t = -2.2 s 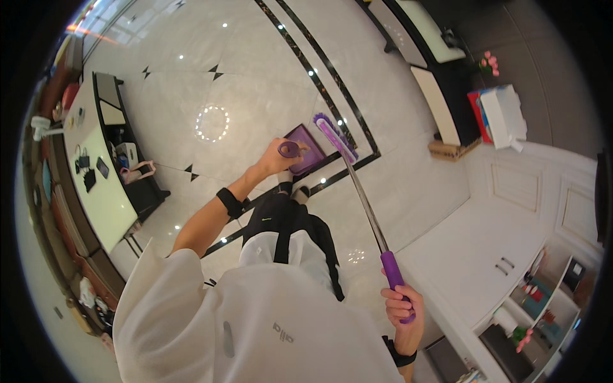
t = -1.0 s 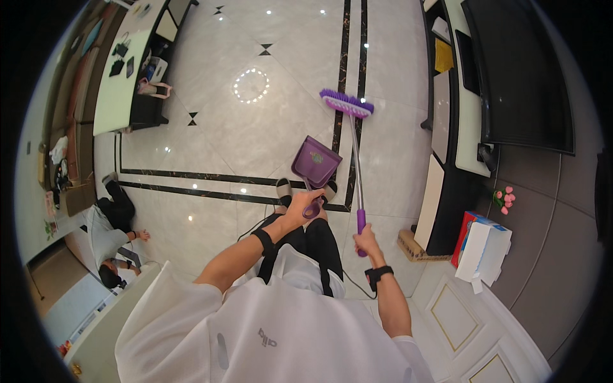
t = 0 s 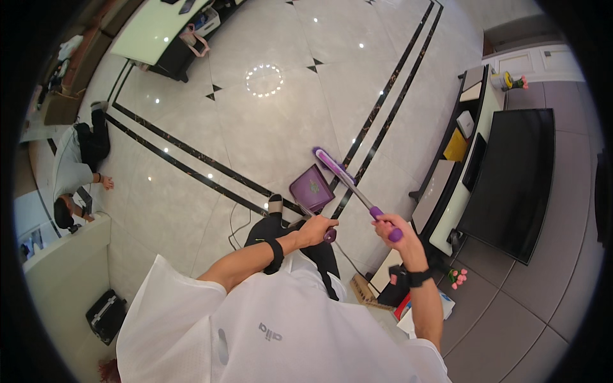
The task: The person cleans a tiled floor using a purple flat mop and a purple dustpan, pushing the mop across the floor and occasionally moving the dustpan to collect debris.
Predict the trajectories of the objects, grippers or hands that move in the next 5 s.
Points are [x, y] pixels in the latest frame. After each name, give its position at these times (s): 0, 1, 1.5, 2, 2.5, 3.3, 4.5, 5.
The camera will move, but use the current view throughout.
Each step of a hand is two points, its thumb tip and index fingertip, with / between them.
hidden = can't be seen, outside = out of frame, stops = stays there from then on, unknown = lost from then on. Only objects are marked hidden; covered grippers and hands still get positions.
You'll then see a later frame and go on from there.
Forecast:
purple broom with metal handle: [356, 191] [360, 60] [363, 76] [423, 56] [445, 45] [430, 29] outside outside
purple long-handled dustpan: [311, 191] [331, 64] [329, 57] [381, 42] [420, 29] [392, 17] outside outside
left hand: [331, 229]/[336, 223] [323, 71]/[324, 66] [332, 67]/[332, 61] [387, 41]/[387, 36] [420, 39]/[422, 36] [420, 27]/[419, 25] outside outside
right hand: [381, 215]/[375, 221] [359, 93]/[361, 95] [396, 107]/[399, 107] [461, 94]/[459, 95] [444, 63]/[446, 64] [460, 50]/[461, 53] [431, 5]/[429, 7] outside

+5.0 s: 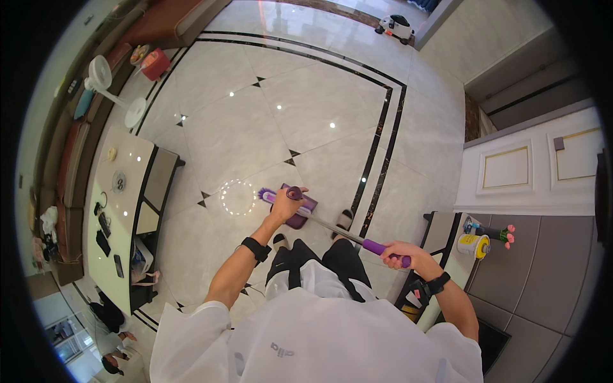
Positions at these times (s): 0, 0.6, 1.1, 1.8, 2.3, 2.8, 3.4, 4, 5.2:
purple broom with metal handle: [330, 226] [419, 126] [400, 160] [354, 104] [345, 140] [386, 175] [243, 154] [210, 187] [197, 294]
purple long-handled dustpan: [297, 208] [381, 142] [363, 146] [339, 159] [351, 179] [354, 204] [268, 223] [213, 235] [227, 300]
left hand: [304, 201]/[307, 190] [385, 159]/[385, 152] [387, 154]/[386, 148] [361, 143]/[354, 140] [368, 169]/[362, 166] [355, 190]/[347, 188] [260, 218]/[253, 220] [223, 224]/[216, 223] [238, 291]/[236, 296]
right hand: [382, 256]/[383, 251] [424, 155]/[425, 155] [427, 198]/[426, 195] [402, 108]/[394, 105] [392, 141]/[383, 136] [420, 136]/[410, 137] [282, 121]/[275, 120] [248, 169]/[243, 168] [201, 262]/[197, 263]

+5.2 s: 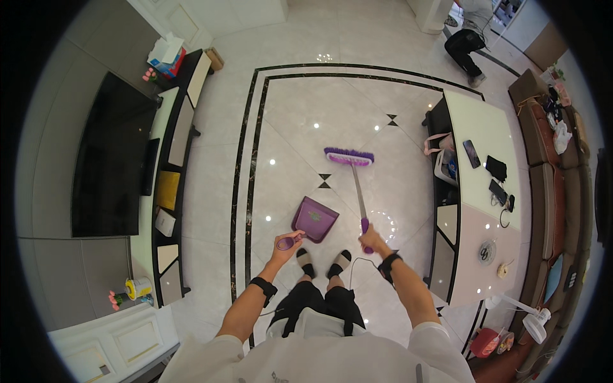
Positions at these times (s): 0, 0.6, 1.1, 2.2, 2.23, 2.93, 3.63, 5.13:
purple broom with metal handle: [359, 191] [341, 236] [415, 126] [394, 64] [398, 62] [458, 68] [441, 30] [499, 53]
purple long-handled dustpan: [313, 221] [309, 216] [358, 126] [371, 65] [373, 63] [432, 47] [432, 34] [488, 47]
left hand: [302, 241]/[303, 233] [302, 208]/[304, 200] [338, 114]/[340, 110] [373, 61]/[376, 59] [375, 57]/[379, 56] [421, 40]/[424, 40] [437, 34]/[440, 35] [495, 54]/[496, 55]
right hand: [359, 239]/[368, 229] [383, 270]/[382, 263] [429, 164]/[428, 160] [417, 79]/[418, 83] [421, 78]/[422, 82] [445, 70]/[447, 76] [449, 35]/[447, 40] [506, 54]/[504, 60]

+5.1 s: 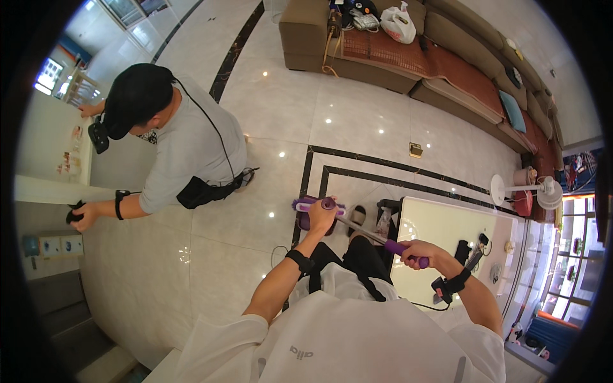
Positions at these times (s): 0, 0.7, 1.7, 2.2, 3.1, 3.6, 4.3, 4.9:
purple broom with metal handle: [362, 230] [347, 105] [342, 62] [307, 58] [276, 17] [248, 18] [238, 14] outside
purple long-handled dustpan: [314, 214] [343, 143] [324, 91] [300, 67] [266, 45] [238, 30] [222, 36] [203, 23]
left hand: [336, 207]/[335, 199] [351, 157]/[347, 149] [316, 88]/[311, 85] [299, 73]/[295, 70] [257, 44]/[253, 43] [236, 34]/[234, 34] [223, 30]/[222, 29] [197, 25]/[196, 24]
right hand: [402, 260]/[395, 248] [368, 131]/[364, 123] [382, 67]/[374, 68] [335, 72]/[331, 69] [307, 9]/[300, 14] [262, 24]/[261, 24] outside/[260, 3] outside

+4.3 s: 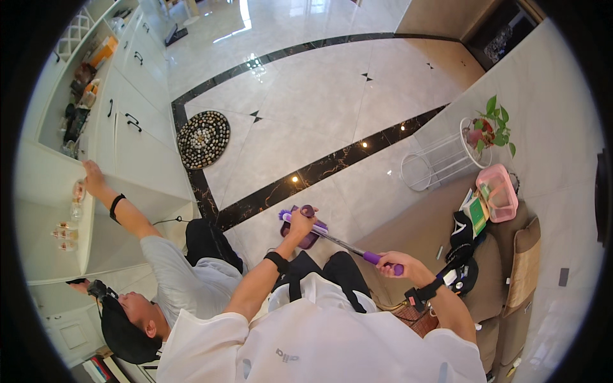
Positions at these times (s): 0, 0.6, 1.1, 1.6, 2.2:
purple broom with metal handle: [340, 243] [394, 140] [360, 134] [316, 96] [277, 66]
purple long-handled dustpan: [302, 230] [319, 144] [311, 121] [269, 117] [270, 82]
left hand: [314, 218]/[315, 211] [310, 138]/[313, 133] [316, 123]/[317, 120] [293, 103]/[289, 105] [280, 87]/[276, 85]
right hand: [378, 267]/[375, 259] [407, 164]/[408, 161] [370, 163]/[371, 161] [360, 92]/[353, 95] [300, 78]/[298, 75]

